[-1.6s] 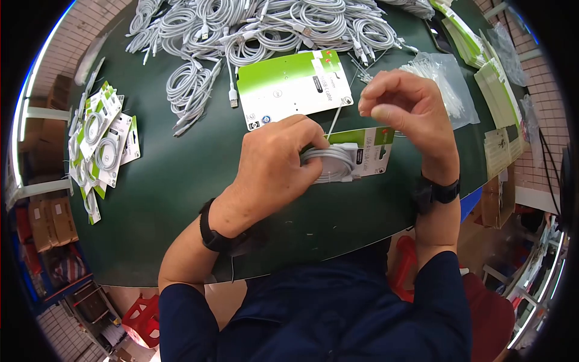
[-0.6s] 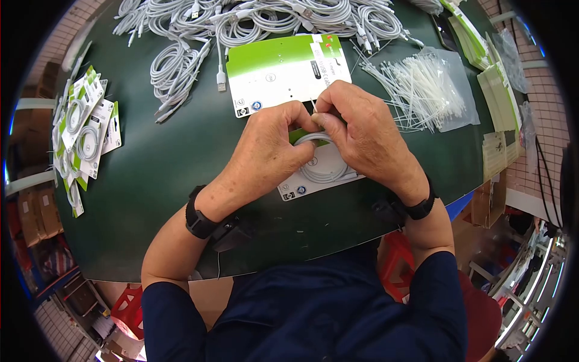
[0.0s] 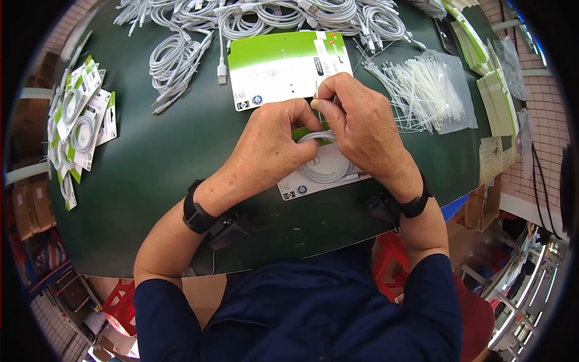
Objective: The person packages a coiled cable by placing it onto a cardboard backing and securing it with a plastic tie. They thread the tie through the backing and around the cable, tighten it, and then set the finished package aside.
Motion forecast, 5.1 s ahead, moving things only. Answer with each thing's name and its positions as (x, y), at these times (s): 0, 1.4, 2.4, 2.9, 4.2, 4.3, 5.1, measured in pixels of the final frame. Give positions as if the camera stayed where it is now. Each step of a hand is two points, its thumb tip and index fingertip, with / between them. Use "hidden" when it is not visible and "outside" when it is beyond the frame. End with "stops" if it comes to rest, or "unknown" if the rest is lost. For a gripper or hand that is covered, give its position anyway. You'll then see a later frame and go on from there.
green and white backing card: (327, 159) (321, 154) (317, 138) (315, 141) (318, 138) (321, 137) (331, 138)
coiled white USB cable: (326, 157) (318, 155) (311, 139) (310, 141) (312, 138) (314, 138) (318, 141)
white plastic zip tie: (319, 107) (322, 159) (319, 125) (313, 126) (310, 117) (310, 117) (315, 116)
left hand: (305, 145)/(313, 133) (320, 137)/(315, 130) (294, 124)/(306, 111) (291, 126)/(306, 113) (294, 122)/(311, 106) (293, 122)/(311, 106) (295, 124)/(317, 101)
right hand: (321, 105)/(325, 98) (324, 152)/(316, 147) (334, 125)/(332, 128) (328, 125)/(335, 130) (329, 121)/(335, 113) (389, 73)/(403, 59) (348, 133)/(333, 105)

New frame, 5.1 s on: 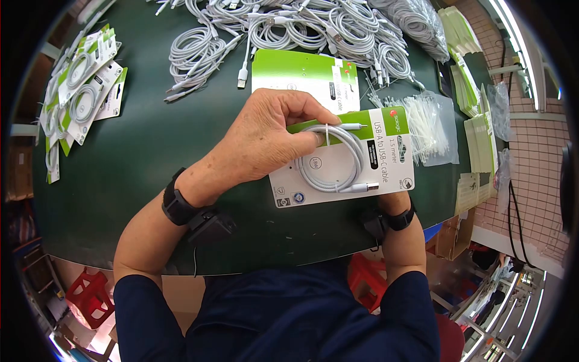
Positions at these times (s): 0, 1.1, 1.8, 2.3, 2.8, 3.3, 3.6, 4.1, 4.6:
green and white backing card: (342, 157) (348, 178) (332, 115) (332, 122) (328, 122) (331, 132) (333, 146) (327, 114) (326, 122)
coiled white USB cable: (330, 158) (338, 181) (321, 128) (321, 139) (317, 136) (312, 141) (333, 145) (331, 122) (329, 126)
left hand: (313, 140)/(334, 123) (317, 171)/(345, 161) (306, 122)/(310, 80) (308, 126)/(318, 89) (304, 125)/(314, 91) (303, 126)/(316, 98) (326, 143)/(343, 117) (320, 115)/(305, 88) (325, 114)/(321, 93)
right hand: (352, 156)/(341, 129) (341, 139)/(342, 137) (348, 127)/(363, 108) (345, 127)/(343, 115) (331, 144)/(336, 133) (363, 121)/(394, 92) (328, 151)/(332, 100) (347, 123)/(357, 94) (359, 116)/(383, 89)

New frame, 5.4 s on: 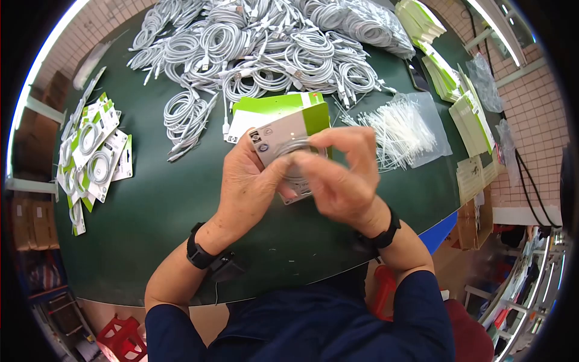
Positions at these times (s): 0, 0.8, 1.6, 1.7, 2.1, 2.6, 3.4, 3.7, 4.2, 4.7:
green and white backing card: (294, 150) (294, 154) (278, 147) (281, 143) (275, 139) (277, 142) (277, 142) (274, 147) (305, 201) (291, 175)
coiled white USB cable: (297, 163) (294, 164) hidden hidden hidden hidden hidden hidden hidden (293, 179)
white plastic zip tie: hidden hidden (286, 98) (286, 102) (253, 113) (259, 118) (268, 119) (261, 122) (278, 160) hidden
white plastic zip tie: hidden (347, 115) (346, 113) (340, 118) (367, 149) (336, 184) (322, 178) (318, 176) (349, 199) (293, 170)
left hand: (290, 155)/(286, 134) (288, 155)/(284, 135) (278, 163)/(272, 141) (278, 161)/(273, 138) (286, 163)/(274, 155) (291, 169)/(277, 157) (293, 171)/(284, 160) (294, 176)/(288, 167) (315, 217)/(320, 207) (274, 144)/(282, 131)
right hand: (312, 166)/(302, 157) (359, 123)/(357, 122) (348, 120)/(349, 117) (345, 124)/(344, 118) (352, 149)/(361, 141) (330, 182)/(338, 179) (318, 179)/(321, 173) (314, 177)/(314, 172) (348, 199)/(346, 190) (310, 175)/(300, 172)

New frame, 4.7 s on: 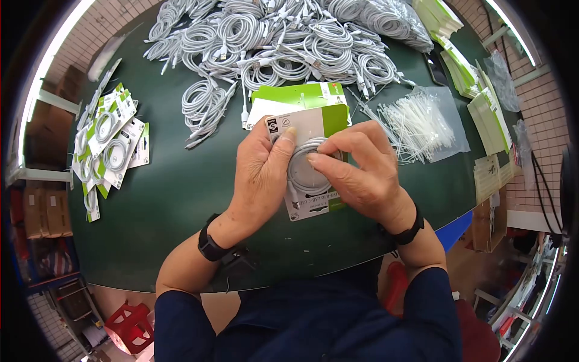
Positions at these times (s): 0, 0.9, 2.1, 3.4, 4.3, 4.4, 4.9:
green and white backing card: (309, 163) (322, 161) (320, 164) (322, 169) (322, 171) (322, 171) (329, 175)
coiled white USB cable: (311, 167) (323, 167) (322, 165) (322, 172) (322, 175) (321, 176) (330, 180)
white plastic zip tie: (312, 157) (333, 164) (338, 170) (328, 152) (328, 162) (328, 163) (335, 167)
left hand: (293, 131)/(301, 118) (316, 159)/(316, 125) (310, 149)/(308, 121) (316, 156)/(312, 127) (320, 163)/(315, 137) (321, 163)/(314, 137) (325, 168)/(322, 137)
right hand: (329, 163)/(319, 159) (329, 156)/(331, 152) (331, 169)/(346, 166) (338, 165)/(329, 154) (333, 160)/(328, 151) (333, 159)/(329, 150) (372, 112)/(372, 100)

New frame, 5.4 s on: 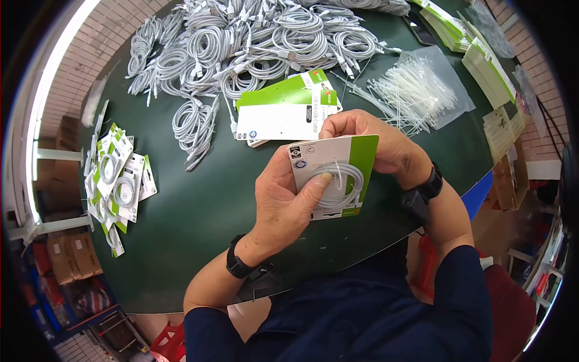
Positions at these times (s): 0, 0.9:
white plastic zip tie: (339, 175) (323, 144)
right hand: (330, 149)/(325, 149) (317, 129)/(335, 126)

